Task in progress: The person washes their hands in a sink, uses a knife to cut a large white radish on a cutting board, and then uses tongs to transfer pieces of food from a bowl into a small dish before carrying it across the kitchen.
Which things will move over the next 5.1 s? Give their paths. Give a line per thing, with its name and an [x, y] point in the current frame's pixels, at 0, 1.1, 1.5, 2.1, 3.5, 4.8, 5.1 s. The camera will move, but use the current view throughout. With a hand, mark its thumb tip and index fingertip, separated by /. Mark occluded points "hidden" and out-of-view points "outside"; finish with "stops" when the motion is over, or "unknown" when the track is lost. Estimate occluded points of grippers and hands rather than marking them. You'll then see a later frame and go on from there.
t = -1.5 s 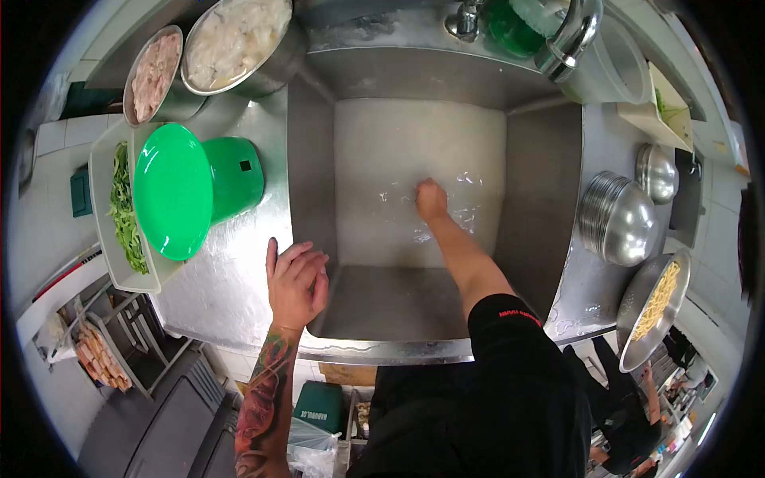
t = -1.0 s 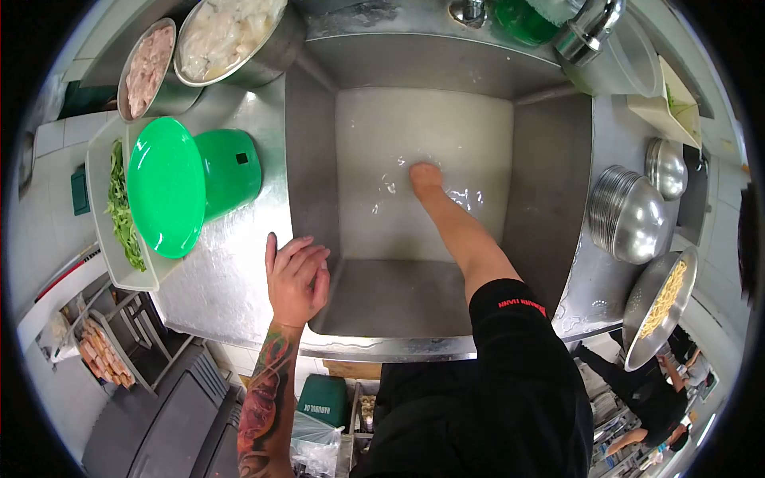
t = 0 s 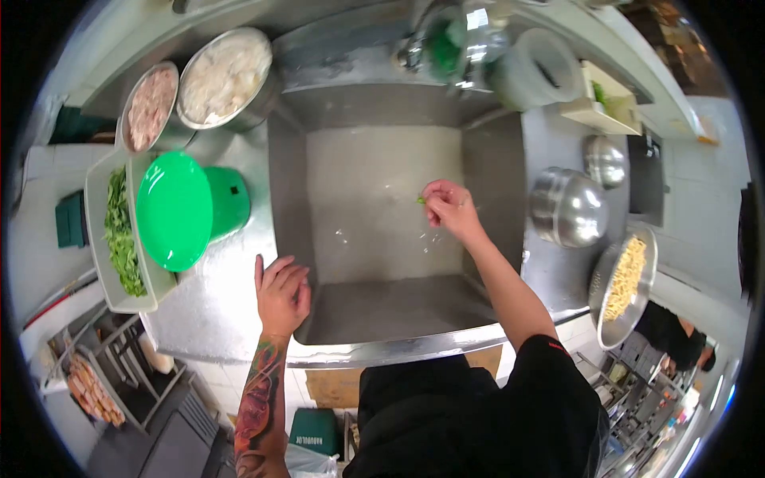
right hand: [428, 197]/[426, 196] [386, 202]/[385, 200] [386, 203]/[385, 205] [385, 203]/[386, 201] [421, 213]/[420, 207] [390, 203]/[388, 199] [386, 201]/[386, 202]

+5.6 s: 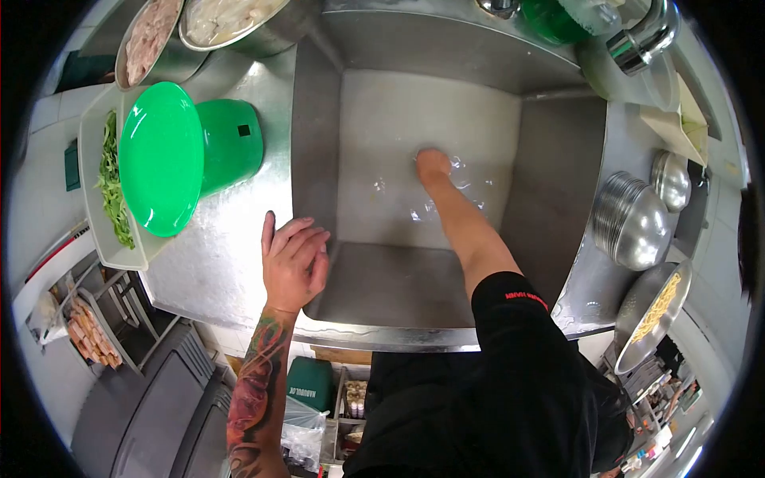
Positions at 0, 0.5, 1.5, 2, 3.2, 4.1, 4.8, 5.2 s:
right hand: [425, 159]/[424, 160] [428, 161]/[429, 161] [401, 227]/[398, 223] [476, 248]/[477, 246] [431, 164]/[431, 158] [427, 159]/[424, 156] [718, 150]/[719, 152] [451, 177]/[446, 171]

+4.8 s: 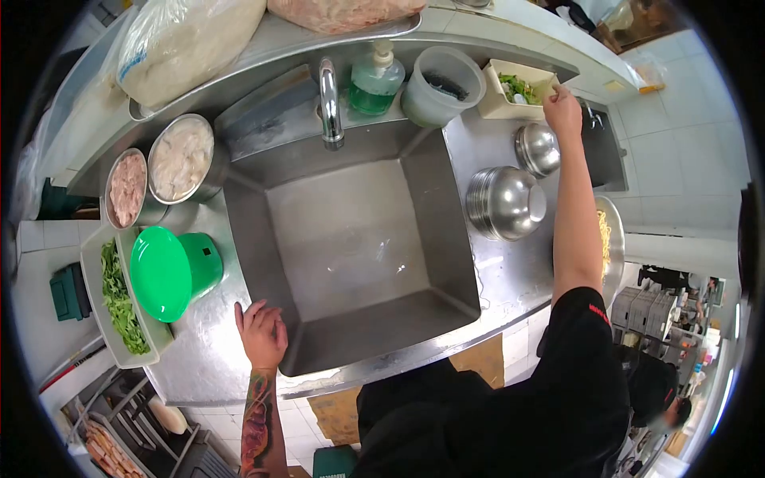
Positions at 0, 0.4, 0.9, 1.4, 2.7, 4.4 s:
left hand: [277, 317]/[279, 309] [275, 317]/[277, 309] [275, 317]/[276, 308] [275, 316]/[278, 307] [348, 154]/[334, 154] [343, 175]/[313, 155]
right hand: [553, 88]/[557, 88] [363, 244]/[359, 241] [347, 239]/[347, 238] [345, 237]/[344, 234] [349, 168]/[326, 163] [346, 180]/[322, 154]

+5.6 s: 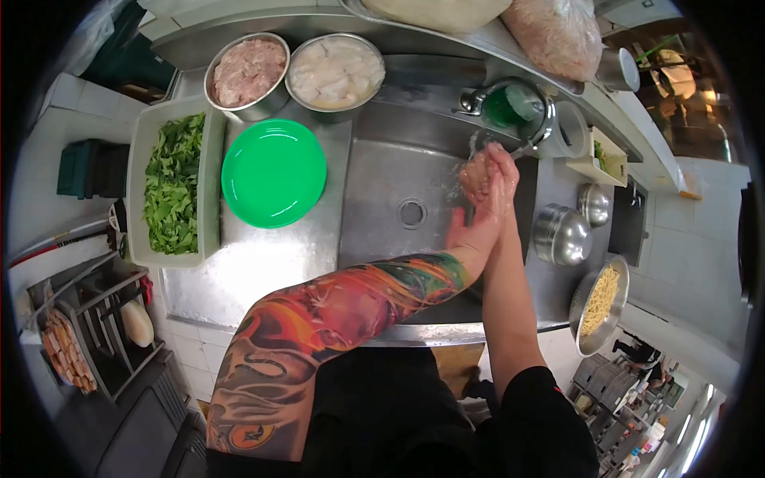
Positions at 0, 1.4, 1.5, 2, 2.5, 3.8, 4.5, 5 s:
left hand: [459, 197]/[486, 176] [489, 133]/[488, 111] [464, 178]/[477, 154] [446, 306]/[456, 296] [505, 374]/[507, 368] [537, 461]/[539, 459] [445, 438]/[438, 437] [470, 432]/[470, 428]
right hand: [492, 140]/[496, 170] [471, 166]/[458, 176] [440, 232]/[443, 232] [501, 348]/[500, 344] [384, 452]/[383, 454] [374, 463]/[374, 463] outside [313, 420]/[312, 417]

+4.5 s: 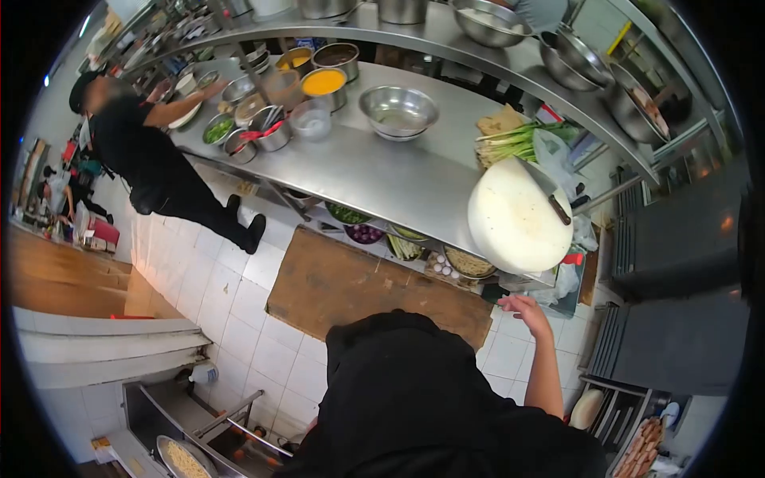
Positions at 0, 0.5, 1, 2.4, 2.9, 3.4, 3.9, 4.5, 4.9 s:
cleaver with dark handle: [544, 189] [544, 189] [544, 189] [544, 189] [544, 189] [543, 180] [521, 176] [505, 206] [525, 217]
left hand: [326, 407]/[335, 404] [290, 338]/[291, 333] [312, 358]/[309, 354] [278, 340]/[281, 342] [256, 313]/[258, 317] [316, 283]/[317, 283] [327, 281]/[331, 279] [324, 259]/[325, 259] [318, 268]/[320, 266]
right hand: [511, 299]/[508, 307] [470, 375]/[469, 372] [483, 328]/[481, 328] [426, 302]/[422, 304] [447, 298]/[444, 298] [557, 204]/[559, 193] [524, 195]/[526, 188] [510, 234]/[517, 221] [528, 251]/[535, 235]

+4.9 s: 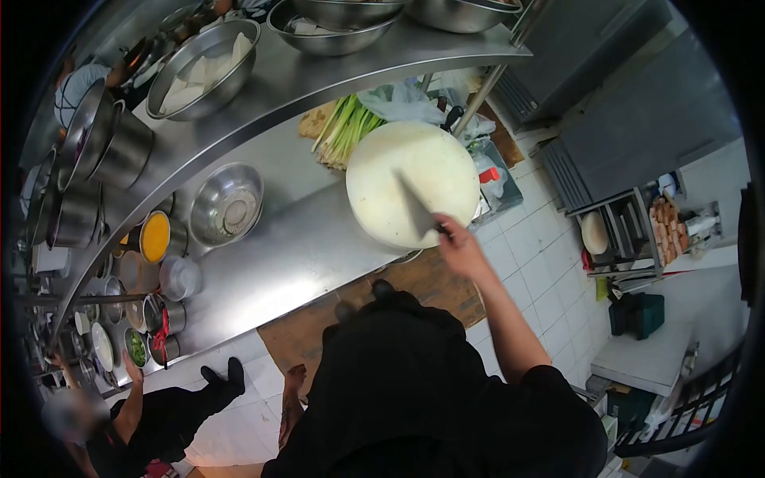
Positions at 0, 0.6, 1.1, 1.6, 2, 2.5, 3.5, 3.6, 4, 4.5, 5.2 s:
cleaver with dark handle: [417, 208] [495, 198] [398, 172] [451, 199] [445, 169] [436, 168] stops
steel colander bowl: [226, 204] [226, 204] [226, 204] [226, 204] [226, 204] [226, 204] [226, 204] [226, 204] [238, 220] [233, 230] [232, 230]
left hand: [303, 365]/[303, 360] [314, 367]/[315, 362] [307, 347]/[309, 343] [315, 360]/[318, 359] [302, 342]/[300, 340] [378, 411]/[379, 407] [361, 446]/[360, 442] [348, 438]/[349, 435] [319, 412]/[318, 409] [218, 314]/[212, 299] [242, 359]/[235, 347]
right hand: [445, 233]/[439, 212] [505, 225]/[501, 204] [422, 188]/[415, 174] [482, 218]/[480, 199] [470, 207]/[462, 185] [443, 213]/[436, 200] [247, 245]/[264, 234] [235, 218]/[249, 218] [264, 213]/[267, 209] [250, 217]/[247, 202] [233, 240]/[232, 240]

